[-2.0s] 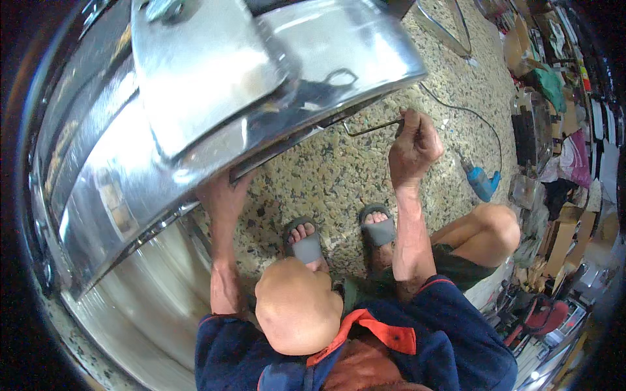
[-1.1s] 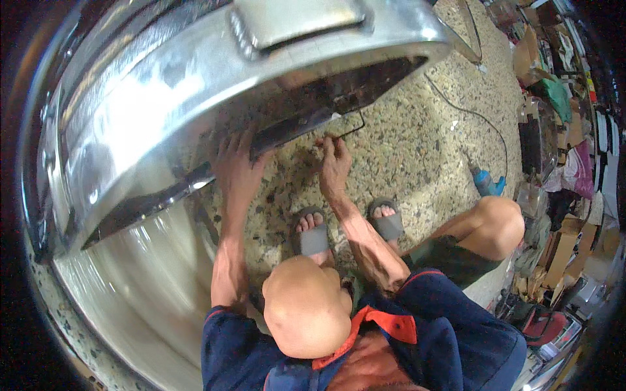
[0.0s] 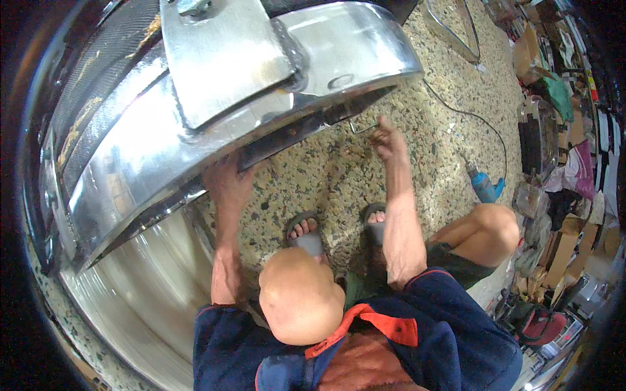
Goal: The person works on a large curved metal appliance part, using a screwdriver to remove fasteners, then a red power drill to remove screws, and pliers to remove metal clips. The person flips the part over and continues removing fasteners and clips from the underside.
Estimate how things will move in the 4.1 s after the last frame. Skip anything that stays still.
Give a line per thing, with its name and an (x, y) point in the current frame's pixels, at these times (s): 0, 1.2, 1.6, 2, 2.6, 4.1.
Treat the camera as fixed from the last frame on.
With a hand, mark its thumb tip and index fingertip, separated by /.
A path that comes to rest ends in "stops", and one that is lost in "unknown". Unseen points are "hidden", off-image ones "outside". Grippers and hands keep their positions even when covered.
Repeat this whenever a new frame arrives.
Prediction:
L-shaped hex key: (366, 129) (337, 144) (367, 131) (369, 127) (351, 127) (369, 126)
left hand: (260, 163)/(238, 146) (260, 164)/(239, 141) (257, 169)/(233, 149) (257, 166)/(234, 144) (262, 163)/(242, 139) (246, 169)/(222, 152)
right hand: (385, 117)/(381, 118) (309, 163)/(323, 145) (378, 124)/(375, 126) (402, 117)/(410, 116) (342, 129)/(341, 135) (397, 117)/(397, 120)

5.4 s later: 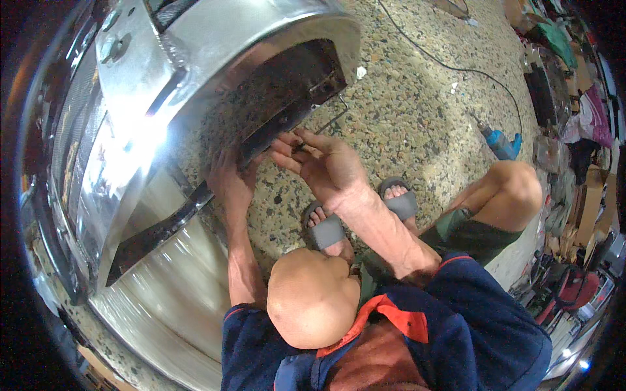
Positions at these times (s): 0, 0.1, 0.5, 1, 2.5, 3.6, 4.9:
L-shaped hex key: (329, 123) (327, 123) (328, 120) (363, 101) (322, 125) (366, 98) (327, 121)
left hand: (257, 157)/(238, 141) (255, 157)/(236, 144) (255, 153)/(235, 142) (256, 157)/(235, 147) (255, 156)/(236, 143) (287, 133)/(278, 108) (279, 124)/(275, 107)
right hand: (307, 125)/(298, 131) (303, 135)/(301, 129) (289, 149)/(306, 139) (365, 79)/(373, 97) (308, 125)/(300, 129) (386, 68)/(384, 81) (330, 112)/(308, 125)

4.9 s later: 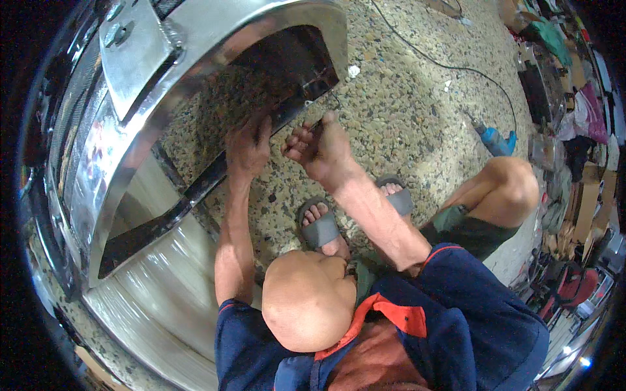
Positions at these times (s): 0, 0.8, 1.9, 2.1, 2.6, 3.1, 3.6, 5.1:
L-shaped hex key: (321, 119) (335, 97) (367, 92) (353, 104) (333, 103) (320, 121) (309, 127) hidden
left hand: (273, 122)/(269, 106) (327, 108)/(337, 98) (357, 95)/(349, 106) (312, 122)/(304, 119) (258, 155)/(234, 138) (256, 145)/(236, 139) (249, 147)/(239, 137) (382, 70)/(369, 103)
right hand: (323, 110)/(302, 123) (296, 148)/(294, 135) (370, 91)/(376, 74) (361, 90)/(366, 93) (327, 109)/(332, 114) (334, 113)/(311, 122) (334, 108)/(305, 116) (353, 97)/(338, 106)

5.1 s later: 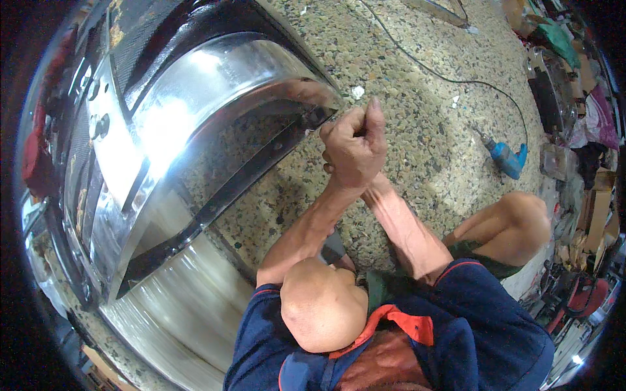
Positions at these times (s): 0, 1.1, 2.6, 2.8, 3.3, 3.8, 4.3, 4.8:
red cordless impact driver: (39, 152) (39, 152) (54, 111) (75, 109) hidden outside outside outside
left hand: (377, 101)/(365, 135) (395, 102)/(385, 119) (54, 260)/(57, 259) (57, 239)/(65, 236) (54, 223)/(69, 207) (143, 141)/(186, 105) (170, 109)/(198, 80) (176, 117)/(196, 84)
right hand: (353, 124)/(337, 134) (363, 119)/(351, 129) (53, 108)/(49, 124) (68, 110)/(72, 111) unknown

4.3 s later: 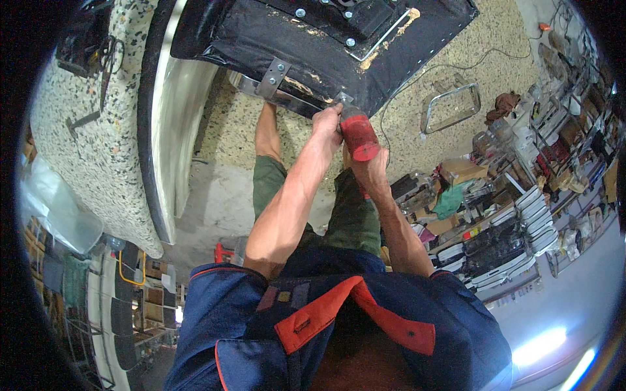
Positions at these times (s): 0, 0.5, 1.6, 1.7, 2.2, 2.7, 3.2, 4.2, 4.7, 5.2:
red cordless impact driver: (362, 143) (365, 136) (352, 152) (354, 150) (353, 148) (354, 146) (341, 151) (320, 92) (322, 96) (308, 116)
left hand: (340, 103)/(348, 104) (337, 99)/(347, 99) (328, 112)/(340, 113) (329, 110)/(340, 111) (328, 110)/(341, 111) (330, 107)/(342, 107) (310, 111)/(323, 109) (281, 76)/(289, 69) (287, 73)/(296, 70) (276, 87)/(284, 82)
right hand: (352, 145)/(355, 127) (352, 141)/(360, 128) (338, 155)/(348, 136) (338, 154)/(348, 134) (339, 149)/(349, 138) (342, 152)/(354, 134) (332, 154)/(336, 138) (307, 103)/(322, 92) (311, 108)/(327, 92) (299, 125)/(311, 110)

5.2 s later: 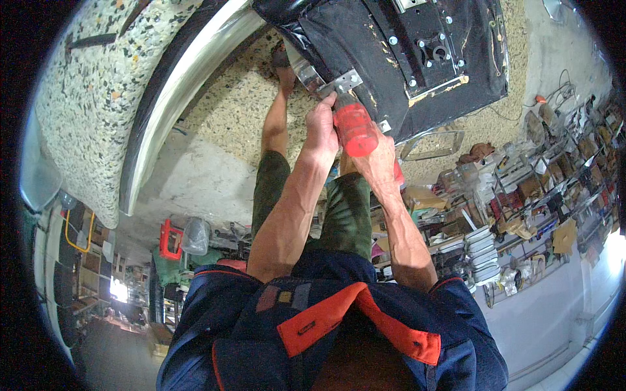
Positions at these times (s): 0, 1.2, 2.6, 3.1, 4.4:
red cordless impact driver: (361, 134) (362, 126) (435, 202) (472, 226) (536, 226)
left hand: (332, 91)/(341, 90) (328, 88)/(338, 87) (425, 110)/(419, 94) (422, 91)/(422, 73) (466, 186)/(457, 180)
right hand: (347, 138)/(361, 128) (351, 132)/(368, 124) (429, 204)/(433, 195) (473, 223)/(473, 219) (537, 219)/(536, 215)

